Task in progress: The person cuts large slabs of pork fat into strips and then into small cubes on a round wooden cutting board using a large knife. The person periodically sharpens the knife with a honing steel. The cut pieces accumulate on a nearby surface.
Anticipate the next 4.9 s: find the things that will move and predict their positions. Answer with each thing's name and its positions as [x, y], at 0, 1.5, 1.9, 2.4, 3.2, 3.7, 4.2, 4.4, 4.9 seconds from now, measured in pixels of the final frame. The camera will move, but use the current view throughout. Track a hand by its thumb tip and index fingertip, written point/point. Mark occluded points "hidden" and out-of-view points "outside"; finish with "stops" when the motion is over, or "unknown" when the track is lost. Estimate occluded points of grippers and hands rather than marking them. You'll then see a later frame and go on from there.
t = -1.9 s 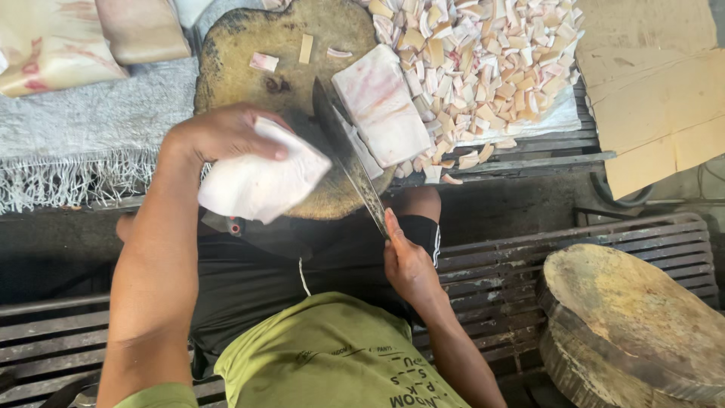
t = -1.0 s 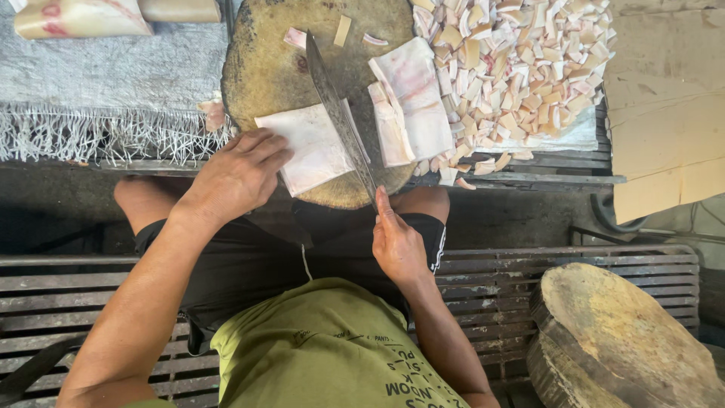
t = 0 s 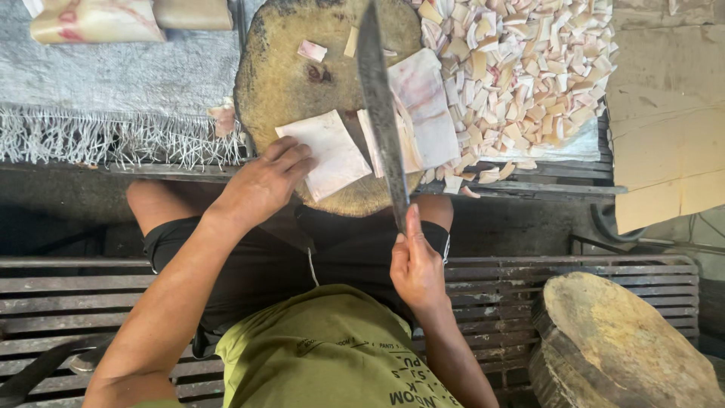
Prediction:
large knife: [384, 130] [593, 218] [353, 153] [349, 148] [341, 147] [342, 141] [443, 169] [435, 175] [427, 182]
white pork fat slab: [324, 153] [324, 159] [329, 160] [330, 158] [312, 133] [312, 135] hidden hidden hidden
bunch of pork fat strips: hidden [384, 141] [384, 141] [384, 141] [384, 141] [384, 141] [390, 145] [398, 148] [378, 71]
left hand: [286, 180]/[310, 161] [301, 179]/[303, 164] [314, 183]/[328, 158] [312, 183]/[300, 141] [339, 180]/[336, 159] [338, 180]/[334, 161] [357, 170]/[408, 158] [359, 170]/[416, 141] [343, 100]/[358, 69]
right hand: [400, 240]/[414, 206] [458, 259]/[514, 264] [385, 238]/[391, 203] [388, 237]/[392, 203] [384, 240]/[389, 203] [381, 224]/[384, 189] [431, 246]/[449, 214] [421, 248]/[441, 218] [418, 251]/[436, 222]

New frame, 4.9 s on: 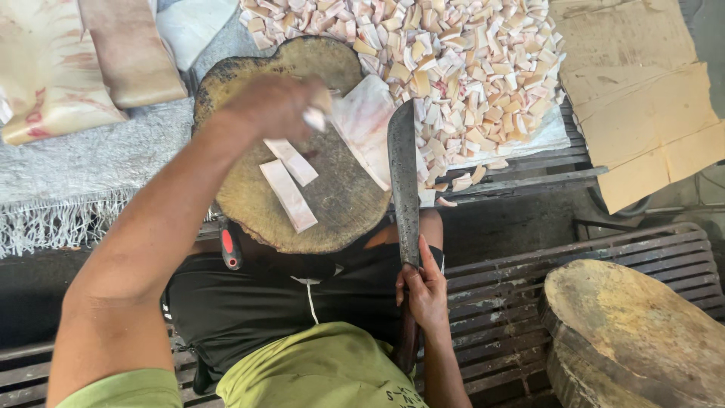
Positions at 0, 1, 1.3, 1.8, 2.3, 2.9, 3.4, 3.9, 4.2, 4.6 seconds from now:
large knife: [404, 198] [422, 194] [423, 190] [402, 191] [397, 185] [374, 174] [370, 178] [370, 181] [427, 150] [405, 164]
pink-streaked pork fat slab: [365, 127] [378, 135] [314, 76] [256, 91] stops
bunch of pork fat strips: [314, 111] [221, 86] [221, 86] hidden hidden hidden hidden hidden hidden hidden
pork fat strip: [289, 195] [289, 195] [289, 195] [289, 195] [334, 205] [349, 199] [347, 200] [350, 194] [351, 193] [345, 197]
left hand: [302, 138]/[312, 107] [378, 113]/[367, 101] [294, 61]/[274, 49] [265, 207]/[295, 180] [331, 212]/[318, 191] [325, 213]/[325, 189] [335, 211]/[333, 193] [342, 210]/[339, 192] [342, 207]/[337, 192] [341, 210]/[330, 185]
right hand: [408, 268]/[421, 235] [417, 262]/[433, 232] [419, 262]/[434, 231] [405, 261]/[417, 228] [400, 261]/[412, 224] [404, 265]/[407, 227] [400, 263]/[403, 226] [398, 270]/[402, 232] [419, 272]/[431, 245] [416, 278]/[429, 248]

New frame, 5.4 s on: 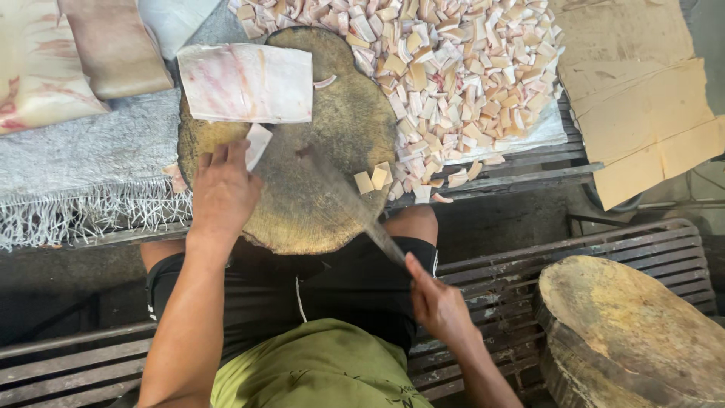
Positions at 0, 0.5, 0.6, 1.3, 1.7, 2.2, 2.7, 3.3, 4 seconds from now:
large knife: [357, 211] [401, 157] [422, 142] [393, 155] [451, 149] [445, 152] [381, 177] [432, 92] [376, 126]
pink-streaked pork fat slab: [247, 83] [247, 83] [247, 83] [247, 83] [247, 83] [247, 83] [247, 83] [247, 83] [257, 38]
pork fat strip: [255, 147] [330, 195] [329, 196] [335, 194] [336, 193] [332, 195] [331, 197] hidden hidden
left hand: [251, 177]/[241, 145] [319, 220]/[322, 178] [304, 219]/[304, 183] [319, 209]/[319, 190] [325, 206]/[324, 189] [327, 210]/[321, 191] [320, 216]/[314, 199] [300, 188]/[291, 169] [226, 20]/[205, 6]
right hand: [416, 285]/[412, 253] [414, 241]/[426, 207] [427, 250]/[443, 217] [407, 267]/[421, 242] [435, 270]/[458, 248] [428, 283]/[452, 262] [414, 280]/[423, 249] [438, 182]/[449, 149] [384, 201]/[392, 171]

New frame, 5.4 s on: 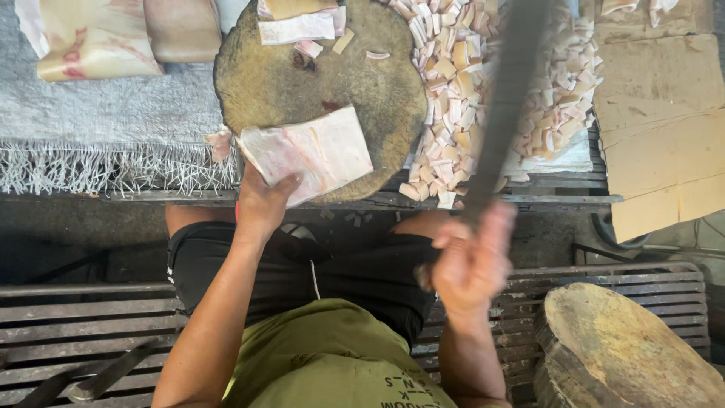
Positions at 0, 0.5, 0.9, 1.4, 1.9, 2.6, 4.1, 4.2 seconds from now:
large knife: [507, 113] [360, 149] [366, 128] [360, 157] [414, 143] [610, 151] [385, 143] [390, 141]
pink-streaked pork fat slab: [308, 154] [302, 160] [323, 178] [298, 171] [329, 144] [325, 155] [334, 150] [331, 151]
left hand: [299, 176]/[275, 147] [298, 180]/[286, 157] [296, 199]/[288, 181] [292, 195]/[279, 174] [320, 165]/[308, 143] [318, 174]/[306, 162] [332, 172]/[322, 162] [327, 172]/[316, 168]
right hand: [463, 236]/[495, 214] [387, 238]/[395, 200] [387, 218]/[395, 181] [389, 255]/[392, 216] [415, 236]/[430, 202] [458, 248]/[496, 232] [395, 231]/[406, 197] [397, 236]/[412, 202]

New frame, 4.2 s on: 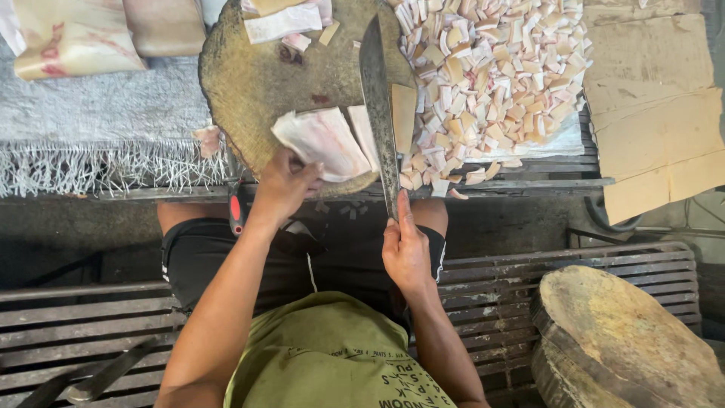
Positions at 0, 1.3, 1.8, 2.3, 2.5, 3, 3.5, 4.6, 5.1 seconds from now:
large knife: [382, 130] [369, 125] [351, 115] [339, 139] [348, 146] [414, 135] [449, 164] [429, 162] [410, 158]
pink-streaked pork fat slab: [322, 143] [324, 148] [326, 150] [326, 150] [331, 157] hidden hidden hidden hidden
bunch of pork fat strips: hidden [374, 131] [374, 131] [374, 131] [374, 131] [374, 131] [377, 150] [348, 87] [285, 46]
pork fat strip: hidden hidden hidden hidden hidden [296, 144] [296, 144] [296, 144] [307, 109]
left hand: [319, 164]/[308, 160] [324, 161]/[316, 153] [307, 175]/[291, 170] [318, 157]/[284, 113] [339, 155]/[324, 130] [316, 141]/[338, 78] [329, 148]/[411, 137] [321, 107]/[343, 83] [328, 141]/[300, 100]
right hand: [391, 226]/[405, 191] [389, 219]/[400, 184] [388, 228]/[402, 190] [370, 244]/[374, 201] [366, 220]/[375, 182] [405, 212]/[425, 174] [424, 232]/[449, 202] [413, 230]/[433, 199] [399, 227]/[419, 194]

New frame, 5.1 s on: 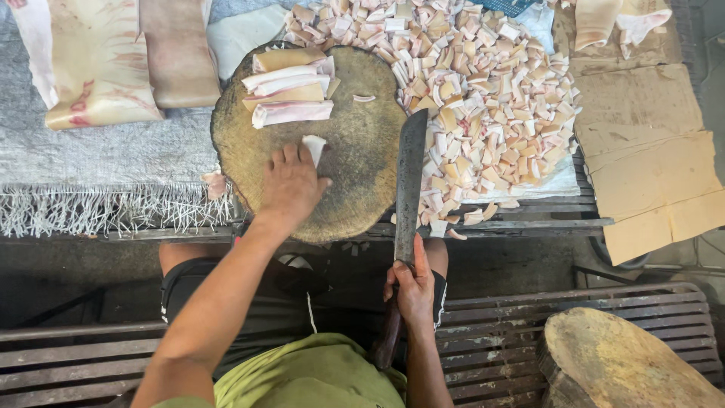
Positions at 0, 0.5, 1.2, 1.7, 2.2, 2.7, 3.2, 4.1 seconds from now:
large knife: [409, 198] [395, 175] [461, 165] [438, 162] [408, 170] [358, 207] [352, 233] [437, 168]
pork fat strip: [310, 154] [342, 206] [347, 205] [345, 206] [341, 207] [336, 211] hidden hidden
left hand: [330, 183]/[304, 146] [326, 227]/[327, 190] [326, 222]/[328, 203] [332, 221]/[331, 202] [336, 228]/[330, 201] [332, 232]/[326, 201] [308, 211]/[304, 198] [303, 167]/[307, 139]
right hand: [399, 267]/[418, 234] [409, 276]/[425, 243] [419, 281]/[444, 260] [408, 284]/[428, 261] [393, 286]/[403, 256] [384, 293]/[392, 260] [394, 310]/[398, 273] [436, 253]/[452, 224]

